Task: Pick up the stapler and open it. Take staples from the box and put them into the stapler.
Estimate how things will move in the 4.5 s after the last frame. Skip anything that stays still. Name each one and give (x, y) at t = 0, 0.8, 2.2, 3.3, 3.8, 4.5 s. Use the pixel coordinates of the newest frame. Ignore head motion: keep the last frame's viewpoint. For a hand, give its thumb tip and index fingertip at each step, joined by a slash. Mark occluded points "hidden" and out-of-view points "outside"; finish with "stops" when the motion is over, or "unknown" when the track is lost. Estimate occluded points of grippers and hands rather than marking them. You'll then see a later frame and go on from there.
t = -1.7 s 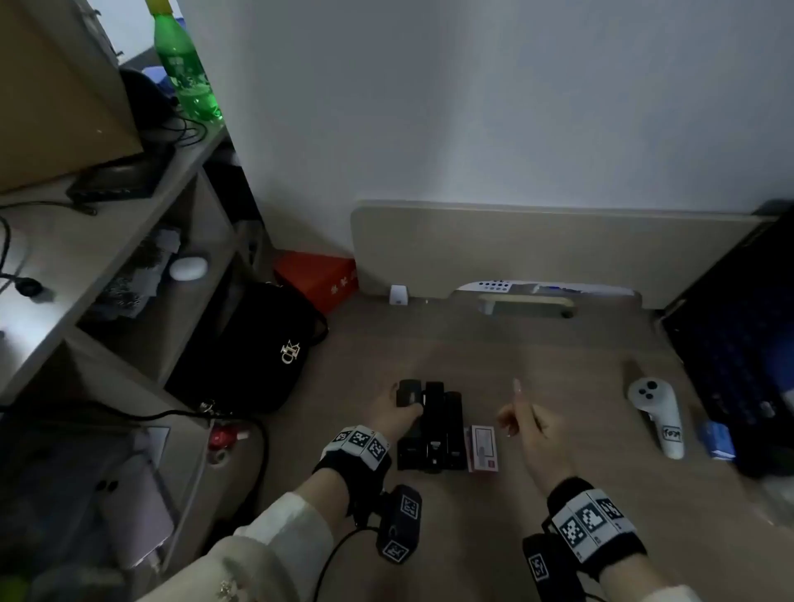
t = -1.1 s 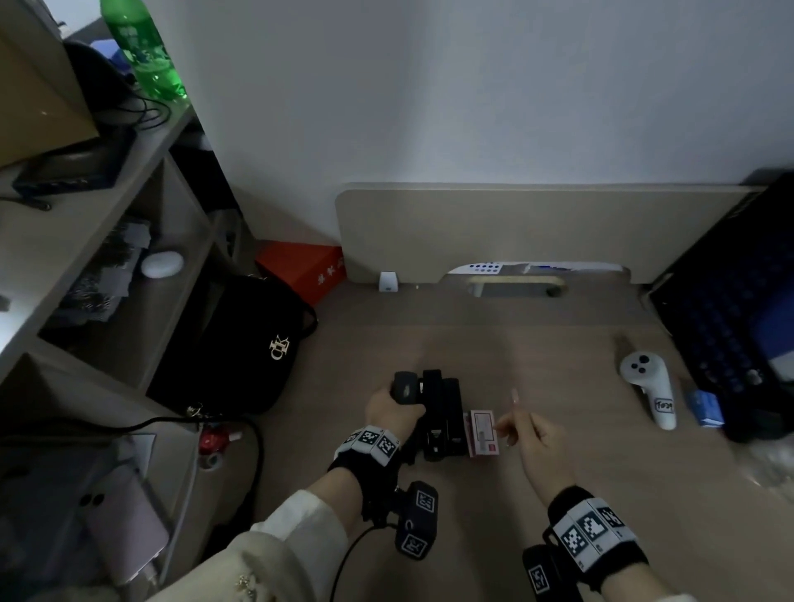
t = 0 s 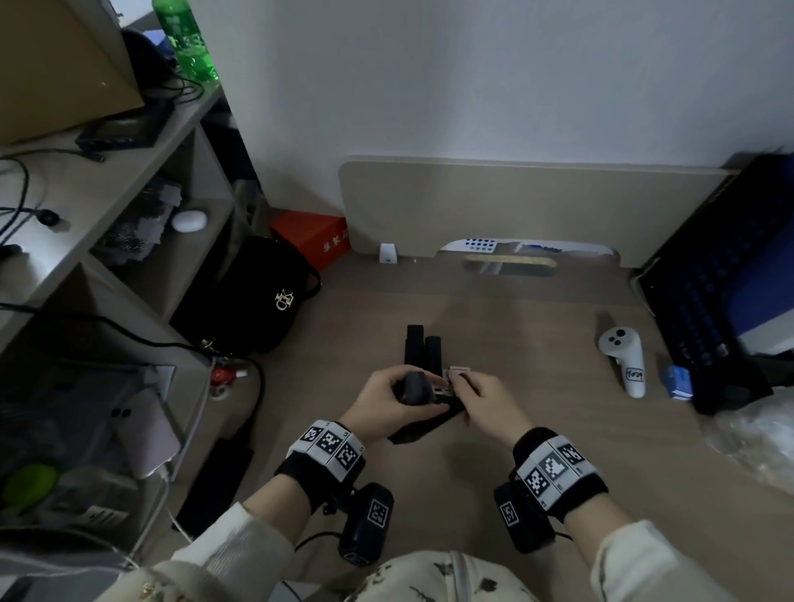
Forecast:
dark grey stapler: (422, 403) (420, 428) (437, 431) stops
red and white staple box: (459, 375) (459, 375) (467, 376) (460, 373) (453, 346) (442, 358)
inner tray of staples: hidden hidden hidden hidden (473, 364) (493, 372)
left hand: (443, 407)/(441, 381) (378, 444)/(376, 415) (404, 387)/(404, 394) (455, 361)/(442, 346) (434, 330)/(421, 338) (440, 348)/(428, 349)
right hand: (450, 372)/(455, 400) (488, 410)/(485, 428) (451, 398)/(462, 365) (453, 409)/(452, 341) (441, 364)/(452, 339) (464, 387)/(470, 353)

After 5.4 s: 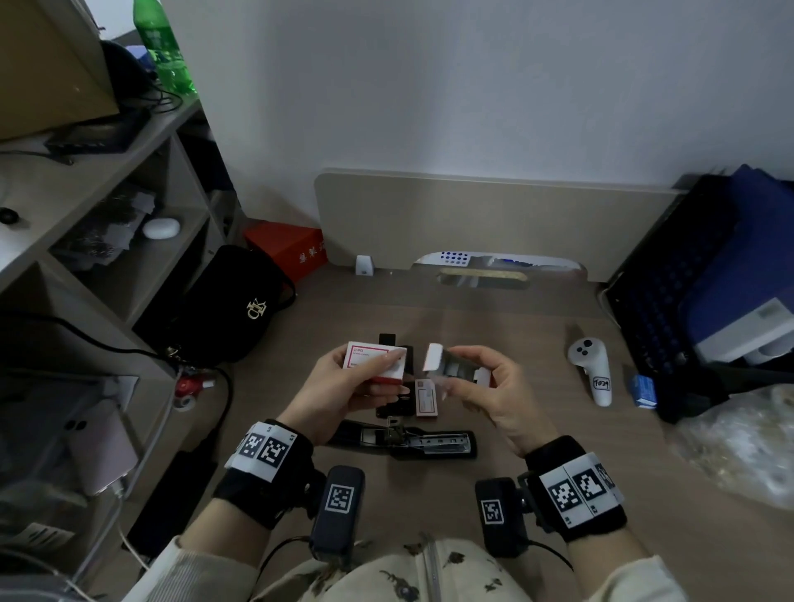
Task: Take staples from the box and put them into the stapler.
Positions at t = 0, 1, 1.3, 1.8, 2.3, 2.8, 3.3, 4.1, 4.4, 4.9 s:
red and white staple box: (375, 361) (385, 375) (384, 380) (381, 375) (378, 377) (378, 385) (383, 400) (363, 384) (358, 375) (356, 382)
inner tray of staples: (455, 365) (444, 386) (439, 392) (437, 395) (435, 403) (422, 408) (434, 439) (415, 391) (407, 371) (406, 383)
strip of staples: hidden hidden hidden hidden hidden hidden hidden (460, 374) (464, 389) (441, 438)
left hand: (399, 355)/(393, 355) (403, 363)/(400, 367) (409, 379)/(404, 371) (407, 376)/(398, 363) (405, 379)/(393, 366) (406, 389)/(397, 377) (408, 411)/(406, 395) (385, 380)/(378, 369) (378, 369)/(371, 359) (379, 375)/(370, 369)
right hand: (441, 386)/(443, 355) (416, 400)/(420, 372) (407, 414)/(412, 376) (412, 413)/(416, 387) (415, 419)/(426, 400) (427, 406)/(413, 394) (417, 424)/(414, 422) (463, 363)/(458, 378) (461, 383)/(459, 387) (433, 440)/(442, 437)

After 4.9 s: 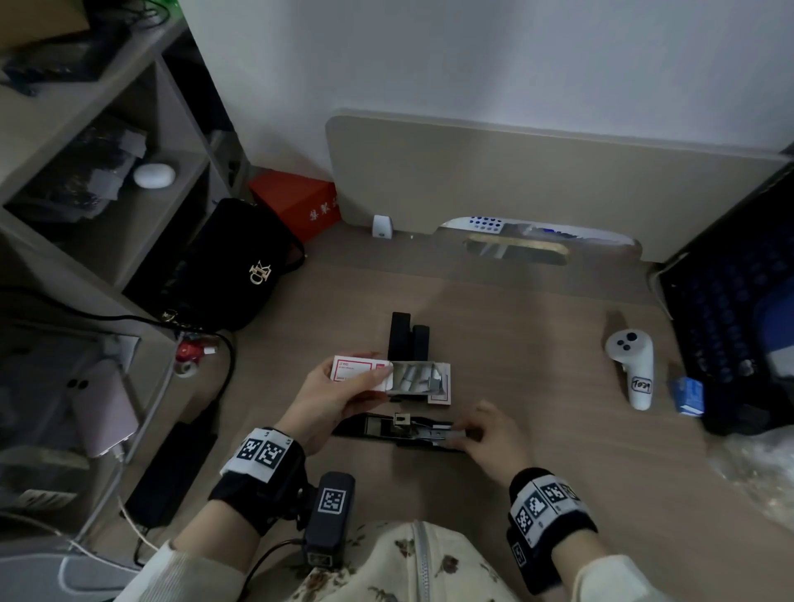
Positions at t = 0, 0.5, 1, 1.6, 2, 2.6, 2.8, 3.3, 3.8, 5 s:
red and white staple box: (361, 374) (364, 374) (367, 375) (377, 392) (380, 397) (375, 393) (374, 391) (363, 379) stops
inner tray of staples: (417, 379) (419, 380) (425, 383) (425, 418) (419, 426) (427, 416) (434, 415) (419, 381) (422, 378) (415, 386)
strip of staples: hidden hidden hidden hidden hidden hidden (434, 395) (489, 404) (483, 412) (464, 433)
left hand: (387, 369)/(378, 357) (387, 370)/(378, 358) (393, 373)/(380, 357) (403, 402)/(392, 380) (407, 407)/(398, 386) (404, 401)/(394, 381) (401, 400)/(391, 382) (388, 376)/(388, 366) (391, 374)/(386, 363) (390, 375)/(375, 362)
right hand: (443, 435)/(453, 431) (440, 433)/(451, 427) (455, 413)/(460, 404) (430, 427)/(415, 410) (420, 431)/(412, 424) (420, 420)/(421, 419) (431, 405)/(440, 398) (478, 407)/(479, 404) (478, 413)/(474, 413) (466, 428)/(470, 424)

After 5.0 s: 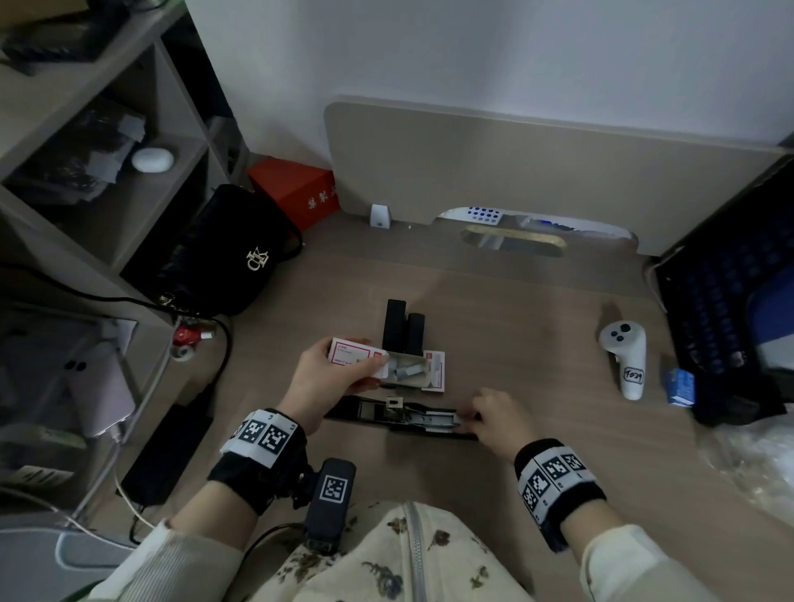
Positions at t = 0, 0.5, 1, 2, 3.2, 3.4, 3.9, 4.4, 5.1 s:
red and white staple box: (359, 357) (357, 358) (357, 360) (365, 373) stops
inner tray of staples: (408, 370) (408, 371) (408, 372) (412, 393) (416, 389) (417, 387) stops
left hand: (383, 359)/(369, 347) (383, 359)/(368, 346) (383, 361)/(367, 347) (393, 378)/(379, 362) (389, 375)/(376, 367) stops
right hand: (459, 415)/(463, 411) (464, 415)/(468, 413) (467, 440)/(465, 433) (412, 396)/(413, 385) (468, 428)/(475, 416) (462, 428)/(464, 412) (459, 433)/(466, 420) (461, 427)/(466, 422) (460, 431)/(462, 413)

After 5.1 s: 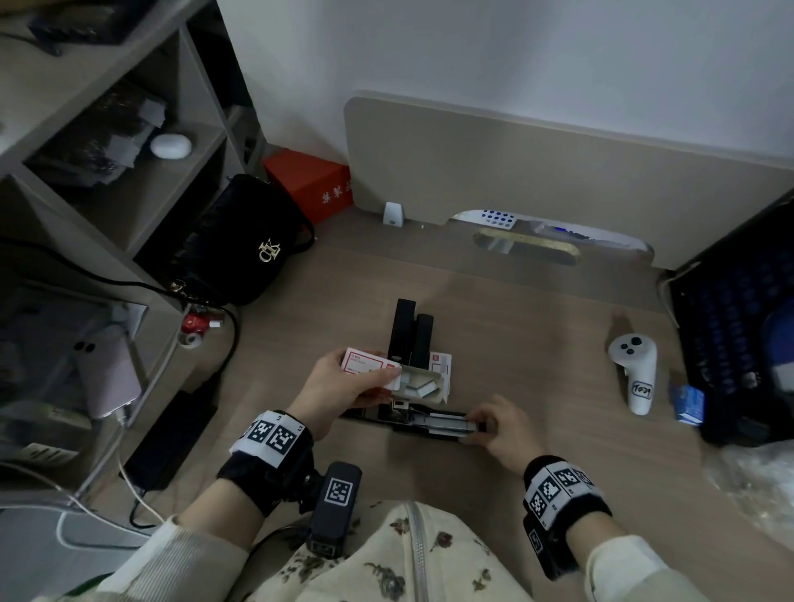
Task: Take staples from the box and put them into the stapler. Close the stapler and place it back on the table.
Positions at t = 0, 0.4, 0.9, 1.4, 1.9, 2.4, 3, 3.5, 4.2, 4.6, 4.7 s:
dark grey stapler: (413, 420) (413, 420) (413, 420) (413, 420) (413, 420) (413, 420) (405, 417) (404, 434) (426, 439) stops
red and white staple box: (371, 367) (372, 367) (375, 369) (411, 379) (452, 384) (519, 403) stops
inner tray of staples: (422, 384) (423, 383) (430, 389) (458, 407) (487, 406) (545, 427) (538, 434) stops
left hand: (397, 371)/(383, 361) (396, 371)/(383, 360) (401, 373)/(390, 362) (440, 391)/(428, 372) (429, 366)/(433, 367) (356, 333)/(360, 331) (364, 408)/(360, 392) (378, 439)/(379, 410) (431, 446)/(433, 411) (437, 448)/(425, 412) (436, 448)/(424, 412)
right hand: (463, 435)/(466, 417) (471, 440)/(472, 429) (456, 434)/(464, 388) (444, 427)/(454, 391) (467, 421)/(475, 394) (520, 425)/(531, 426) (466, 443)/(467, 422) (448, 465)/(451, 432) (470, 446)/(465, 411) (473, 455)/(458, 420) (475, 457)/(459, 419)

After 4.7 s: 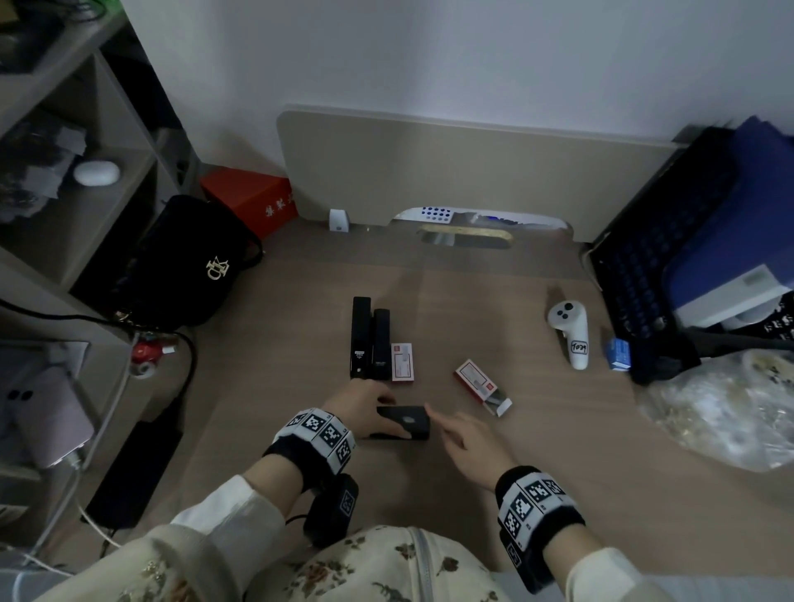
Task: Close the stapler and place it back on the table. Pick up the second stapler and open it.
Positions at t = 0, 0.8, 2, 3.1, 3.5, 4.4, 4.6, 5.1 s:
dark grey stapler: (399, 422) (391, 422) (319, 328) stops
long black stapler: (361, 338) (361, 338) (361, 338) (361, 338) (363, 325) (396, 310) (421, 326) (421, 345)
left hand: (408, 429)/(393, 400) (363, 428)/(362, 409) (325, 361)/(301, 366) (356, 309)/(334, 282) (378, 329)/(353, 307) (386, 320)/(384, 294) (404, 342)/(405, 310) (425, 360)/(419, 310)
right hand: (445, 431)/(425, 400) (445, 445)/(434, 432) (434, 405)/(419, 400) (438, 407)/(425, 401) (455, 417)/(443, 411) (424, 358)/(453, 309) (419, 333)/(460, 273) (441, 310)/(458, 288)

